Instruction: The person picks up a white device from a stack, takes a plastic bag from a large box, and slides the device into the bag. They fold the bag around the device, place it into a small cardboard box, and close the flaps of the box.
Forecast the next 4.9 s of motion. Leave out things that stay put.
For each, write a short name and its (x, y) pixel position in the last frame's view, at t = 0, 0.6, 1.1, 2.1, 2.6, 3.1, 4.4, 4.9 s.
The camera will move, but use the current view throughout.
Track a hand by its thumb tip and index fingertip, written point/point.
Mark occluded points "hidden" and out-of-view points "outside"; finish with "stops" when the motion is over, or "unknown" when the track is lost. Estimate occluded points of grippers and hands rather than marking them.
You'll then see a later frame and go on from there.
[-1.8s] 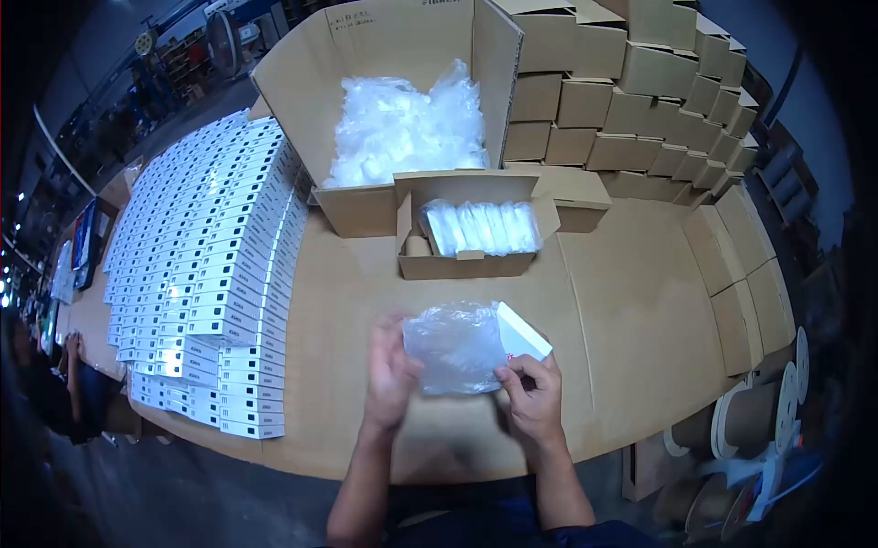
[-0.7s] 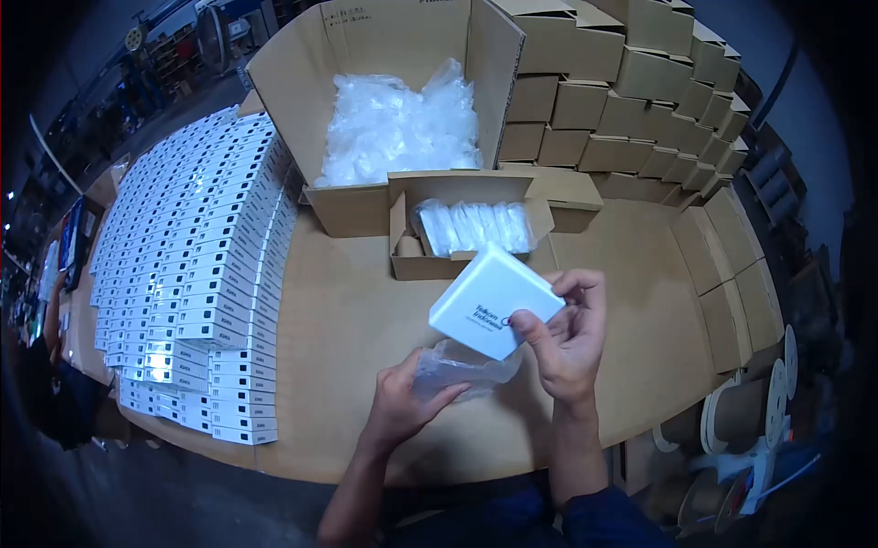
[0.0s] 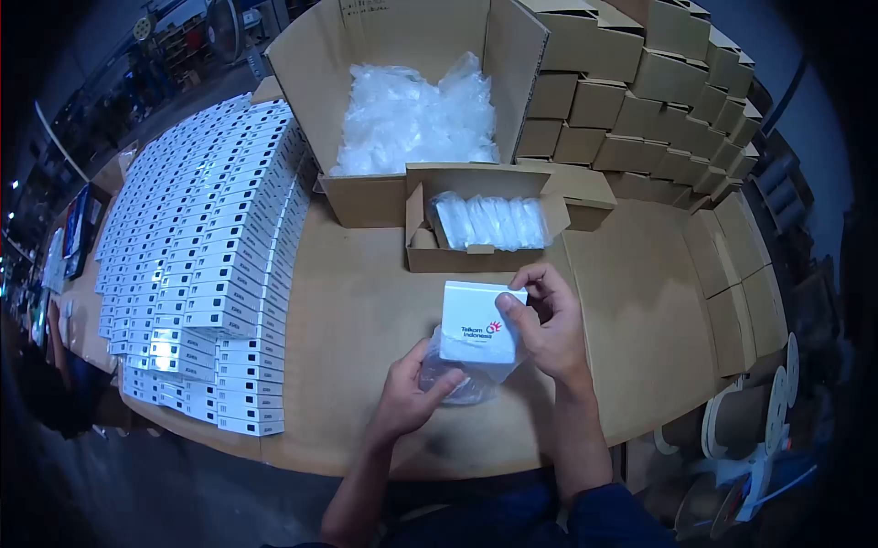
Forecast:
white square device: (481, 323) (461, 326) (458, 322) (446, 359) (443, 347) (456, 346) (458, 350) (467, 350)
clear plastic bag: (462, 370) (460, 386) (449, 374) (446, 356) (443, 344) (456, 345) (458, 346) (464, 350)
left hand: (459, 368)/(458, 343) (429, 346)/(444, 334) (413, 343)/(432, 320) (404, 336)/(418, 336) (394, 337)/(409, 330) (404, 328)/(417, 315) (410, 328)/(432, 331) (450, 360)/(458, 336)
right hand: (499, 299)/(513, 290) (497, 313)/(498, 283) (486, 343)/(488, 315) (488, 356)/(486, 350) (478, 354)/(480, 350) (509, 329)/(500, 316) (471, 368)/(465, 341) (484, 361)/(481, 332)

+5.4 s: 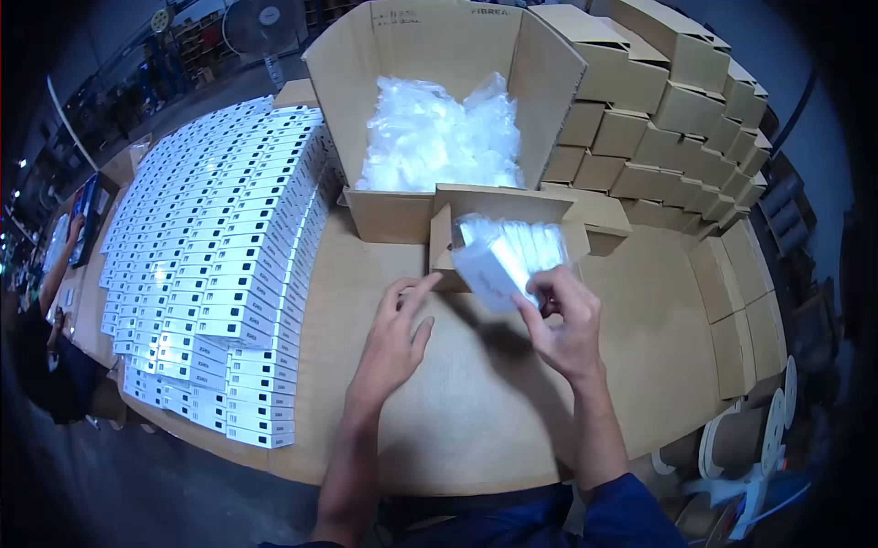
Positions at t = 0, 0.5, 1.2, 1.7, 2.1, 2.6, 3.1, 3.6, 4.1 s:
white square device: (491, 271) (467, 234) (464, 241) stops
clear plastic bag: (488, 270) (464, 233) (464, 240) stops
white square device: (233, 334) (233, 334) (233, 334) (233, 334) (233, 338) (263, 360) (426, 285) (489, 109) (486, 91)
clear plastic bag: hidden hidden hidden hidden hidden hidden hidden (426, 115) (431, 73)
left hand: (429, 322)/(435, 275) (435, 318)/(431, 266) (430, 320)/(432, 267) (273, 405)/(245, 370) (238, 375)/(213, 338) (240, 396)/(231, 373) (401, 340)/(399, 309) (415, 112)/(413, 102) (404, 43)/(402, 47)
right hand: (519, 297)/(532, 288) (472, 258)/(482, 251) (464, 264)/(468, 257) (349, 349)/(316, 297) (279, 345)/(233, 311) (299, 343)/(254, 291) (433, 286)/(414, 272) (459, 120)/(472, 98) (465, 96)/(470, 91)

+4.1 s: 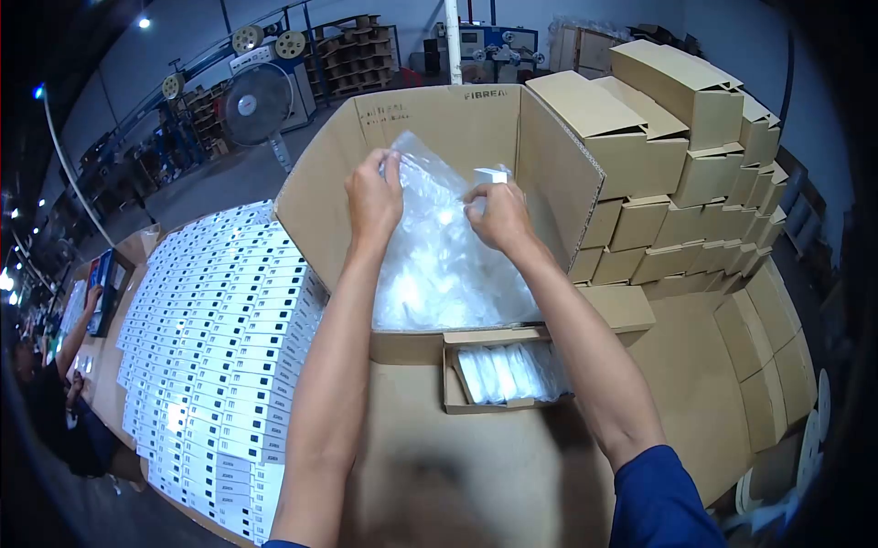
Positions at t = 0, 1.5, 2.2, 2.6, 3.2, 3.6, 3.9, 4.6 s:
white square device: (491, 189) (512, 483) (515, 485) (515, 500) (559, 472) (533, 468) (530, 487) (520, 492)
clear plastic bag: (428, 185) (478, 515) (493, 530) (473, 524) (489, 512) (502, 518) (497, 521) (495, 523)
left hand: (392, 154)/(392, 157) (424, 498)/(445, 497) (481, 520)/(484, 515) (447, 488)/(442, 474) (502, 527)/(478, 494) (506, 534)/(489, 502) stops
right hand: (468, 207)/(473, 197) (499, 527)/(499, 516) (500, 522)/(505, 514) (504, 533)/(511, 528) (567, 499)/(560, 474) (555, 501)/(592, 470) (555, 503)/(575, 478) (538, 501)/(550, 479)

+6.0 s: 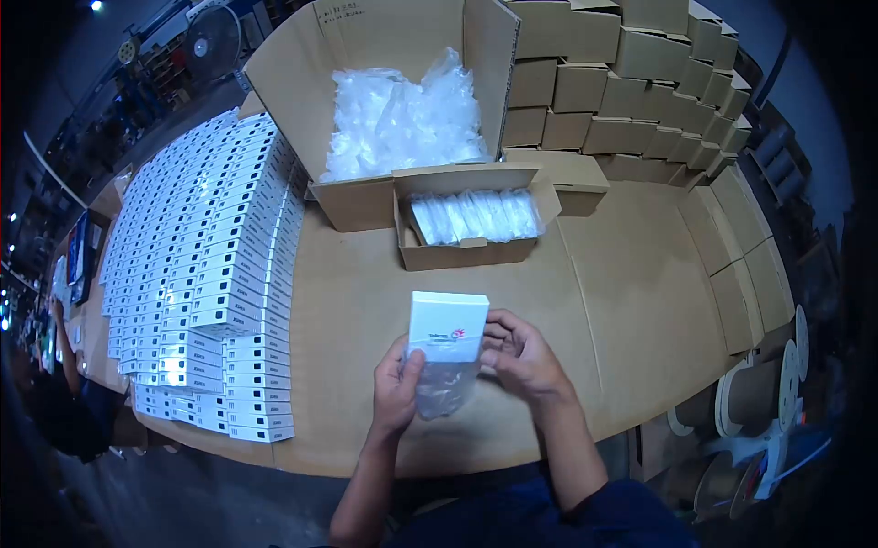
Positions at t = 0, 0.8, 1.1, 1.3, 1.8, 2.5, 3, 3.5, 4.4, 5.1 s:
white square device: (447, 327) (471, 326) (467, 330) (463, 336) (448, 335) (444, 345) (451, 342) (448, 347) (454, 351) (424, 214)
clear plastic bag: (444, 382) (467, 381) (473, 386) (470, 386) (447, 380) (444, 342) (443, 338) (444, 342) (451, 351) (422, 212)
left hand: (419, 350)/(431, 335) (445, 373)/(428, 349) (439, 383)/(433, 367) (422, 359)/(424, 356) (402, 343)/(406, 340) (393, 345)/(398, 338) (430, 347)/(432, 320) (409, 333)/(431, 335) (440, 365)/(442, 348) (395, 285)/(400, 240)
right hand: (481, 347)/(475, 319) (488, 342)/(506, 329) (488, 346)/(508, 334) (486, 349)/(507, 338) (490, 343)/(486, 330) (491, 343)/(486, 313) (468, 357)/(469, 331) (490, 332)/(476, 321) (473, 358)/(470, 328) (435, 234)/(447, 225)

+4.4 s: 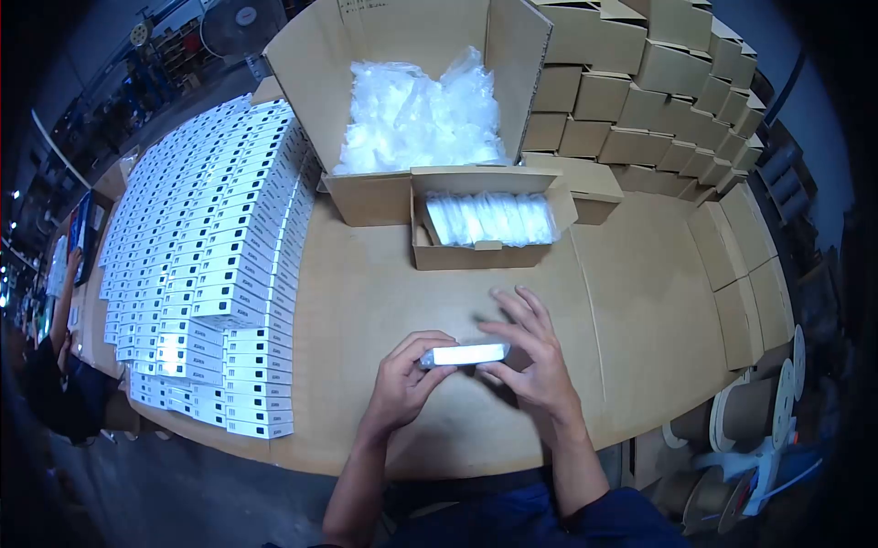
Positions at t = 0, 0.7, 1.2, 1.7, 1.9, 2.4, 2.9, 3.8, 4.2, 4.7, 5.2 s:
white square device: (465, 355) (444, 214) (427, 208) (420, 217) stops
clear plastic bag: (462, 355) (442, 211) (426, 205) (420, 215) (419, 216) stops
white square device: (229, 312) (229, 312) (229, 312) (229, 312) (229, 312) (229, 312) (229, 321) (441, 177) (472, 95) (464, 64) (505, 316)
clear plastic bag: hidden hidden hidden hidden hidden hidden hidden hidden (423, 100) (412, 105) (448, 345)
left hand: (450, 368)/(453, 350) (408, 284)/(415, 239) (390, 284)/(399, 241) (383, 279)/(395, 244) (383, 285)/(389, 243) (253, 369)/(225, 334) (225, 352)/(209, 320) (350, 195)/(335, 175) (410, 83)/(406, 81) (371, 103)/(378, 108) (403, 325)/(381, 299)
right hand: (484, 363)/(484, 333) (454, 235)/(467, 227) (421, 221)/(428, 211) (420, 263)/(420, 223) (422, 271)/(422, 225) (319, 301)/(280, 256) (275, 312)/(219, 270) (437, 192)/(423, 190) (424, 108)/(455, 82) (448, 58)/(444, 71) (486, 357)/(491, 347)

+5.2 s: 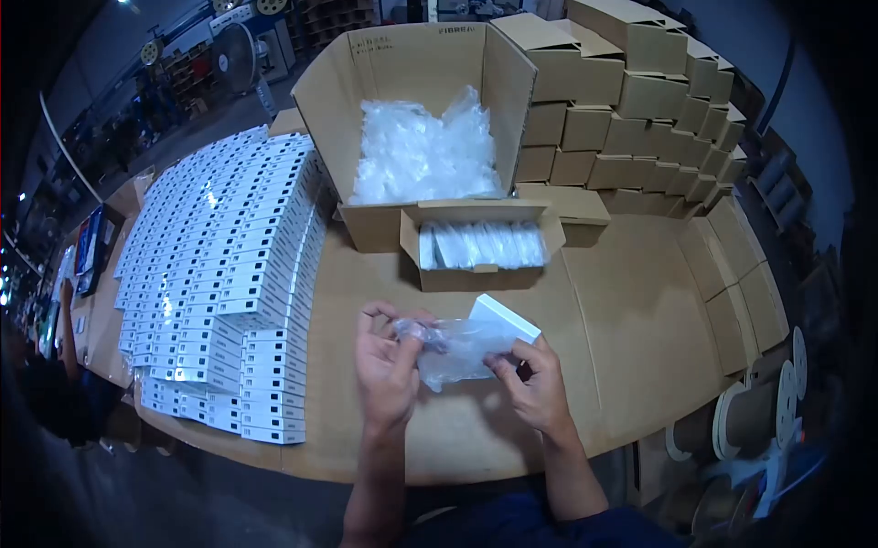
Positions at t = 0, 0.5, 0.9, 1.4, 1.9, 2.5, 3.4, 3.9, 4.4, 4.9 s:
white square device: (502, 329) (519, 366) (527, 369) (541, 347) (567, 300) (534, 322) (498, 353) (476, 353) (473, 365) (479, 362)
clear plastic bag: (453, 349) (494, 386) (476, 376) (491, 342) (503, 373) (499, 380) (496, 390) (472, 375) (476, 361) (472, 355)
left hand: (414, 330)/(396, 309) (492, 382)/(492, 376) (438, 325)/(427, 311) (496, 367)/(477, 331) (502, 392)/(492, 365) (497, 395)/(487, 366) (482, 381)/(481, 359) (447, 367)/(457, 352) (436, 357)/(448, 330) (464, 366)/(462, 341)
right hand: (486, 361)/(490, 353) (508, 396)/(514, 385) (520, 389)/(520, 384) (528, 366)/(528, 359) (587, 311)/(610, 284) (560, 324)/(578, 302) (519, 333)/(524, 321) (511, 362)/(509, 349) (513, 353)/(510, 344) (488, 372)/(490, 349)

